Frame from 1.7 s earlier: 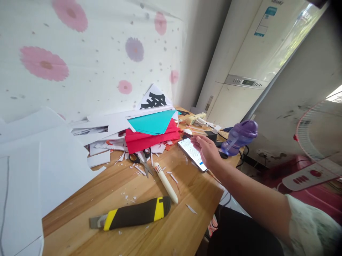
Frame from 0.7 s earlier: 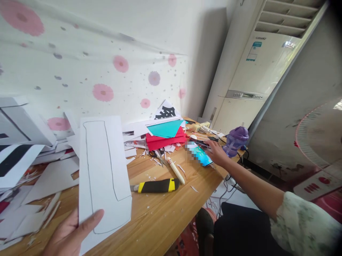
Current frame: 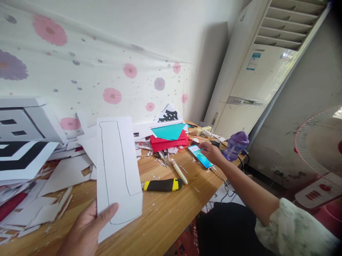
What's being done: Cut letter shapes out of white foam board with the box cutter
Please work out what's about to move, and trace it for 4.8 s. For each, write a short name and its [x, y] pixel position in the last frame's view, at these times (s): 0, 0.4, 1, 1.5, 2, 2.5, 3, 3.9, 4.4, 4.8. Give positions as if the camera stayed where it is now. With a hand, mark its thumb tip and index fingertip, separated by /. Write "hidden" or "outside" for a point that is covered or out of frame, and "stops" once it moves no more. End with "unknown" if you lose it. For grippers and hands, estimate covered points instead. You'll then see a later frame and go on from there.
white foam board with drawn letter outline: [118, 174] [117, 171] [108, 161] [105, 159] [117, 156] [118, 155] [120, 154] [125, 164] [125, 169] [128, 170]
yellow and black box cutter: [161, 185] [161, 185] [154, 188] [166, 177] [154, 200] [154, 199] [155, 200] [158, 207] [162, 209] hidden
left hand: [117, 199]/[119, 183] [116, 200]/[121, 190] [101, 199]/[106, 197] [103, 202]/[109, 198] [105, 211]/[112, 205] [105, 213]/[115, 209] [105, 215]/[117, 211] [109, 232]/[123, 243] [110, 237]/[124, 247] [112, 241]/[129, 248]
right hand: [199, 151]/[197, 148] [130, 176]/[139, 182] [135, 214]/[131, 191] [156, 180]/[152, 180] [137, 208]/[132, 209] [136, 206]/[130, 205] [136, 207]/[128, 205] [138, 212]/[135, 216] [136, 220]/[137, 220] unknown

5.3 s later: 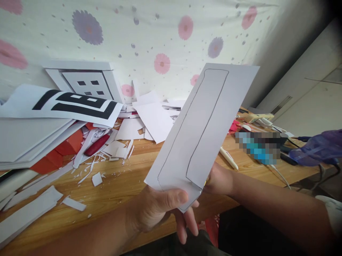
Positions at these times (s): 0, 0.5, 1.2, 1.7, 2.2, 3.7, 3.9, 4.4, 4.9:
white foam board with drawn letter outline: [199, 134] [202, 135] [202, 136] [192, 149] [182, 157] [171, 139] [171, 145] [172, 144] [167, 157]
yellow and black box cutter: hidden hidden hidden hidden hidden [206, 156] [205, 156] [207, 158] [203, 162]
left hand: [189, 194]/[200, 209] [190, 198]/[202, 213] [191, 198]/[202, 212] [159, 163]/[182, 172] [180, 180]/[187, 172] [177, 165]/[182, 156] [177, 167]/[181, 154] [177, 168]/[183, 154] [166, 154]/[166, 144]
right hand: [187, 183]/[181, 183] [183, 181]/[175, 182] [179, 185]/[170, 182] [190, 187]/[178, 178] unknown

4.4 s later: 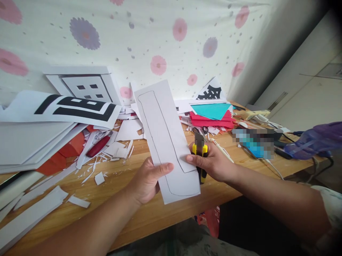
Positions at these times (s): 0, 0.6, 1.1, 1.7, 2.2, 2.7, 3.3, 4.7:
white foam board with drawn letter outline: [168, 142] [164, 155] [190, 175] [197, 184] [192, 188] [192, 187] [193, 189] hidden
yellow and black box cutter: [201, 154] [198, 159] [224, 162] [194, 156] [178, 167] [177, 165] [176, 167] [180, 167]
left hand: [174, 165]/[179, 151] [163, 152]/[163, 143] [159, 151]/[156, 146] [158, 171]/[163, 161] stops
right hand: [185, 159]/[196, 163] [185, 164]/[194, 165] [209, 164]/[216, 165] [188, 164]/[194, 168] [177, 170]/[181, 170] [176, 169]/[180, 169] [182, 170]/[181, 173] [184, 169]/[184, 169]

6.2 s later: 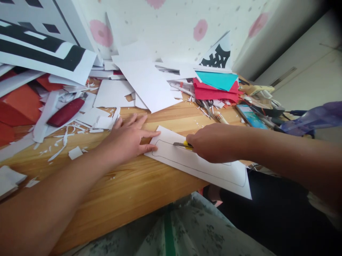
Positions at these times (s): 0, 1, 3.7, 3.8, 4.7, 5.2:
white foam board with drawn letter outline: [199, 162] [196, 160] hidden [193, 153] [181, 146] [181, 145]
yellow and black box cutter: [190, 146] [200, 151] [229, 163] [226, 161] [214, 156] [221, 158]
right hand: [200, 149]/[197, 151] [215, 153]/[207, 155] [254, 173]/[245, 169] [247, 170]/[240, 167] [237, 170]/[227, 165] [244, 169]/[236, 166]

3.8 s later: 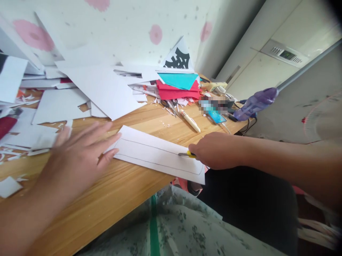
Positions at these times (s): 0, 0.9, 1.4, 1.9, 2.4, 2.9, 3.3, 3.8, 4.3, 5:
white foam board with drawn letter outline: [159, 154] [146, 150] [146, 149] [147, 149] [147, 150] [152, 153] [163, 156] [155, 147] [157, 122] [128, 117]
yellow and black box cutter: [192, 154] [180, 153] [186, 153] [189, 152] [195, 147] [198, 149] [196, 160] [185, 154] [195, 122] [172, 123]
left hand: [114, 150]/[120, 135] [144, 176]/[145, 146] [143, 179]/[144, 146] [139, 181]/[145, 147] [139, 181]/[144, 147] [142, 165]/[142, 147] [150, 157]/[149, 137] [145, 140]/[134, 128] [129, 132]/[124, 118] [140, 141]/[131, 127]
right hand: [203, 158]/[199, 158] [194, 161]/[188, 158] [200, 159]/[195, 157] [203, 160]/[197, 155] [206, 146]/[200, 145] [186, 149]/[189, 145] [187, 165]/[188, 161] [170, 154]/[171, 149] [178, 133]/[180, 130] [192, 108]/[191, 109]

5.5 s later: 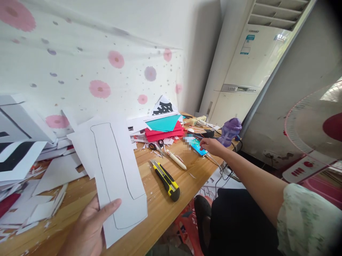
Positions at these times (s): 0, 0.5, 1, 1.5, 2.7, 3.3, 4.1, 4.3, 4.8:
white foam board with drawn letter outline: [118, 180] [120, 179] [121, 179] [124, 172] [125, 177] [119, 171] [119, 192] [124, 188] [124, 232]
left hand: [121, 197]/[119, 182] [122, 197]/[120, 181] [125, 202]/[127, 184] [129, 209]/[136, 192] [125, 226]/[137, 200] [127, 226]/[136, 199] [123, 217]/[131, 202] [130, 218]/[139, 198] [115, 199]/[121, 192]
right hand: [204, 145]/[201, 147] [199, 142]/[200, 142] [137, 209]/[136, 199] [128, 200]/[134, 200] [133, 214]/[141, 212] [132, 222]/[141, 218] [141, 217]/[152, 214] [139, 224]/[146, 222] [129, 231]/[132, 230]

